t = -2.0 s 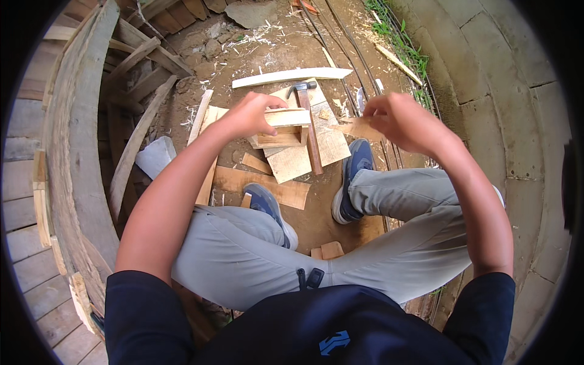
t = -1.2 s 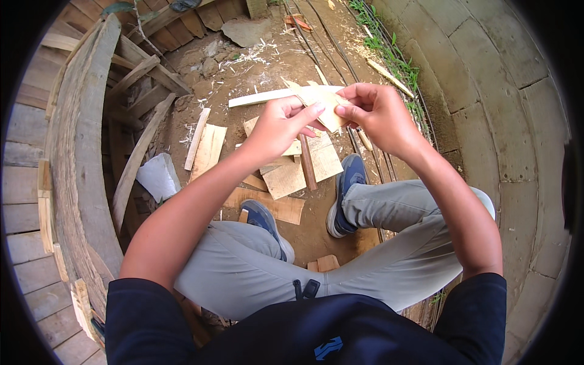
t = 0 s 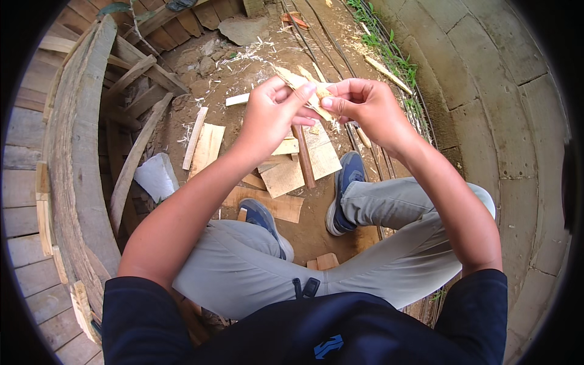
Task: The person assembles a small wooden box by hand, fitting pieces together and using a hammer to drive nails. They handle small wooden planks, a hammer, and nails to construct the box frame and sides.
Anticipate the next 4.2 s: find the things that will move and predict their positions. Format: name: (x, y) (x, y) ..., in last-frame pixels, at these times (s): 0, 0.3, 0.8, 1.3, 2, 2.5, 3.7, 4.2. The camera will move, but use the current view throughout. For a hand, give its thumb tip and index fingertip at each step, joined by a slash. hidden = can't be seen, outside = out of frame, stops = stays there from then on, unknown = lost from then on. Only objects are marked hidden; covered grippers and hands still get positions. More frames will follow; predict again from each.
thin wood veneer piece: (308, 91) (311, 96) (305, 95) (304, 94) (285, 113) (315, 118) (312, 109) (312, 96)
left hand: (313, 84)/(311, 92) (311, 86)/(307, 98) (310, 90)/(306, 102) (310, 88)/(306, 94) (292, 103)/(285, 101) (317, 113)/(308, 102) (313, 106)/(309, 120) (313, 93)/(313, 92)
right hand: (323, 101)/(323, 99) (322, 102)/(327, 105) (320, 106)/(327, 109) (327, 119)/(330, 98) (366, 97)/(363, 92) (318, 109)/(324, 115) (328, 84)/(320, 93) (383, 72)/(394, 57)

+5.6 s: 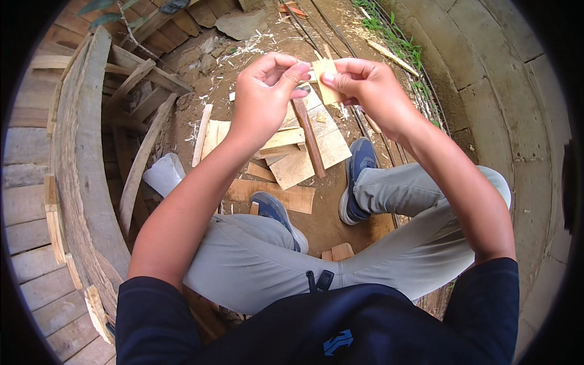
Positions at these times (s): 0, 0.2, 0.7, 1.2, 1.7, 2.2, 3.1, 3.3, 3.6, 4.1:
thin wood veneer piece: (328, 81) (335, 72) (334, 84) (334, 121) (319, 117) (265, 131) (279, 136) (281, 134) (282, 132) (288, 94)
small wooden box frame: (280, 142) (280, 142) (280, 142) (280, 142) (280, 142) (258, 151) (258, 154) (259, 153) (262, 151) (270, 145)
left hand: (304, 65)/(306, 66) (305, 69)/(306, 70) (292, 61)/(286, 47) (293, 68)/(295, 70) (264, 155)/(277, 118) (262, 164)/(264, 142) (261, 166)/(278, 143) (261, 166)/(276, 146) (261, 165)/(272, 146) (265, 164)/(281, 134)
right hand: (323, 74)/(318, 73) (337, 64)/(328, 69) (327, 83)/(327, 72) (338, 118)/(335, 111) (318, 116)/(317, 112) (275, 133)/(272, 126) (294, 137)/(291, 129) (291, 136)/(290, 128) (290, 133)/(289, 125) (291, 92)/(296, 82)

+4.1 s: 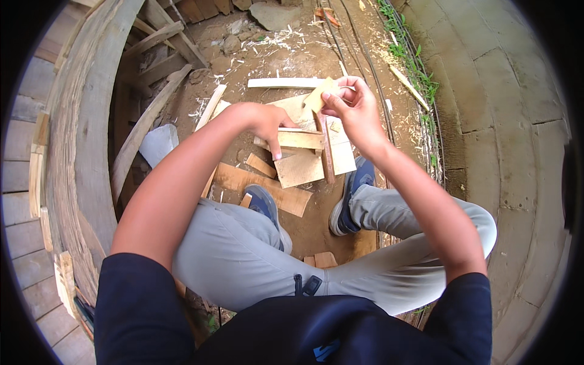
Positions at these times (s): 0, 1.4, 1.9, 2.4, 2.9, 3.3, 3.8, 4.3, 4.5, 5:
thin wood veneer piece: (320, 96) (375, 101) (376, 100) (369, 107) (399, 159) (397, 168) (390, 160) (377, 188) (376, 204) (390, 184)
left hand: (274, 158)/(295, 132) (361, 102)/(362, 104) (361, 99)/(360, 101) (371, 76)/(370, 99) (394, 120)/(391, 165) (392, 127)/(366, 174) (398, 134)/(394, 165) (376, 149)/(376, 194) (374, 168)/(368, 206) (393, 159)/(390, 193)
right hand: (324, 94)/(331, 86) (373, 103)/(374, 102) (376, 103)/(378, 103) (374, 105)/(374, 123) (400, 160)/(383, 184) (401, 172)/(380, 188) (391, 167)/(381, 180) (381, 183)/(368, 216) (384, 197)/(370, 225) (378, 190)/(378, 203)

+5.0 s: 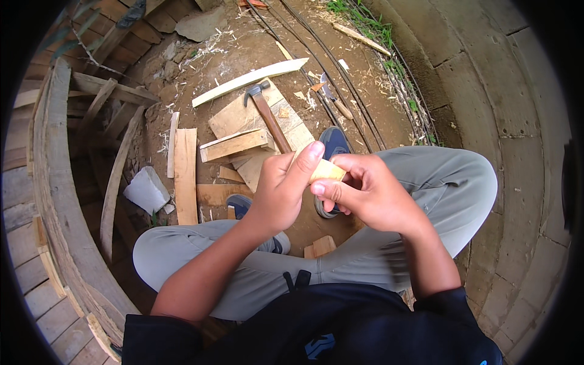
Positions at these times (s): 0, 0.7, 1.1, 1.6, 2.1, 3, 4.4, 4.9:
thin wood veneer piece: (327, 172) (318, 174) (308, 184) (327, 130) (329, 130) (319, 127) (304, 130) (312, 127)
left hand: (315, 145)/(333, 180) (294, 139)/(316, 182) (276, 135)/(302, 189) (315, 157)/(316, 120) (313, 145)/(313, 131) (322, 144)/(320, 128) (309, 143)/(315, 129) (298, 126)/(306, 121)
right hand: (312, 185)/(321, 195) (322, 176)/(325, 202) (318, 174)/(304, 206) (338, 132)/(323, 155) (340, 126)/(334, 129) (331, 133)/(326, 127) (334, 151)/(314, 113) (324, 135)/(319, 122)

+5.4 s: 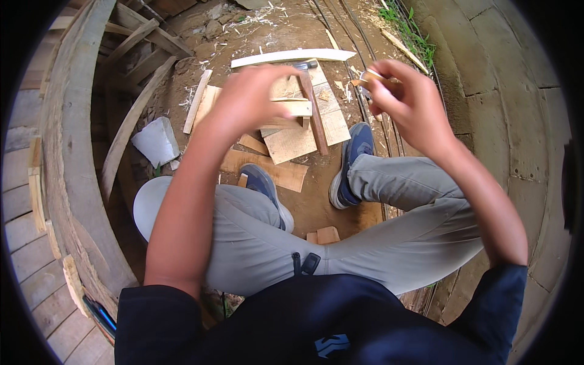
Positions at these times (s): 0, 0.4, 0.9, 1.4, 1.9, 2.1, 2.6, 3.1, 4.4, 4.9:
thin wood veneer piece: (363, 79) (289, 94) (280, 98) (279, 97) (273, 98) (274, 98) (277, 97) (281, 95) (282, 92) (283, 79)
small wooden box frame: (290, 112) (275, 112) (274, 118) (274, 118) (273, 119) (275, 118) (274, 117) (273, 118) (285, 115) (285, 115)
left hand: (292, 117)/(300, 76) (263, 115)/(269, 91) (265, 120)/(272, 94) (265, 121)/(273, 94) (265, 122)/(271, 94) (265, 122)/(272, 94) (267, 120)/(271, 92) (265, 119)/(257, 105) (279, 100)/(276, 92) (274, 98)/(278, 89)
right hand: (366, 86)/(365, 83) (297, 95)/(292, 89) (294, 98)/(293, 90) (294, 100)/(299, 96) (292, 97)/(291, 95) (287, 94)/(285, 91) (293, 102)/(292, 94) (302, 103)/(294, 92) (293, 97)/(288, 84) (296, 86)/(289, 76)

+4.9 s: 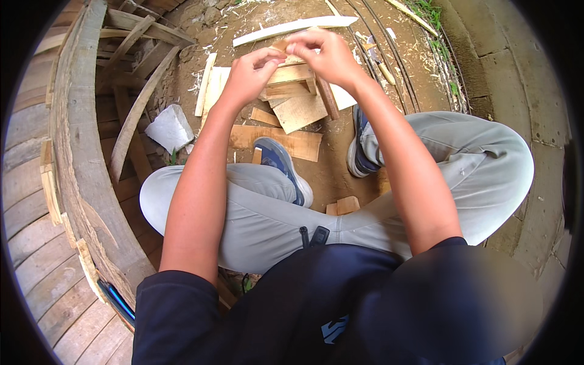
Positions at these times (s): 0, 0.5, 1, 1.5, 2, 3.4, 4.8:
thin wood veneer piece: (281, 46) (287, 61) (280, 66) (289, 61) (286, 50) (286, 33) (293, 35)
left hand: (275, 66)/(279, 57) (273, 71)/(278, 59) (283, 85)/(281, 62) (289, 79)/(284, 60) (284, 56)/(281, 52) (284, 31)/(286, 33) (291, 36)/(286, 35)
right hand: (294, 49)/(287, 42) (295, 61)/(292, 55) (288, 69)/(285, 62) (300, 63)/(293, 55) (293, 52)/(288, 39) (311, 14)/(307, 14) (302, 33)/(301, 27)

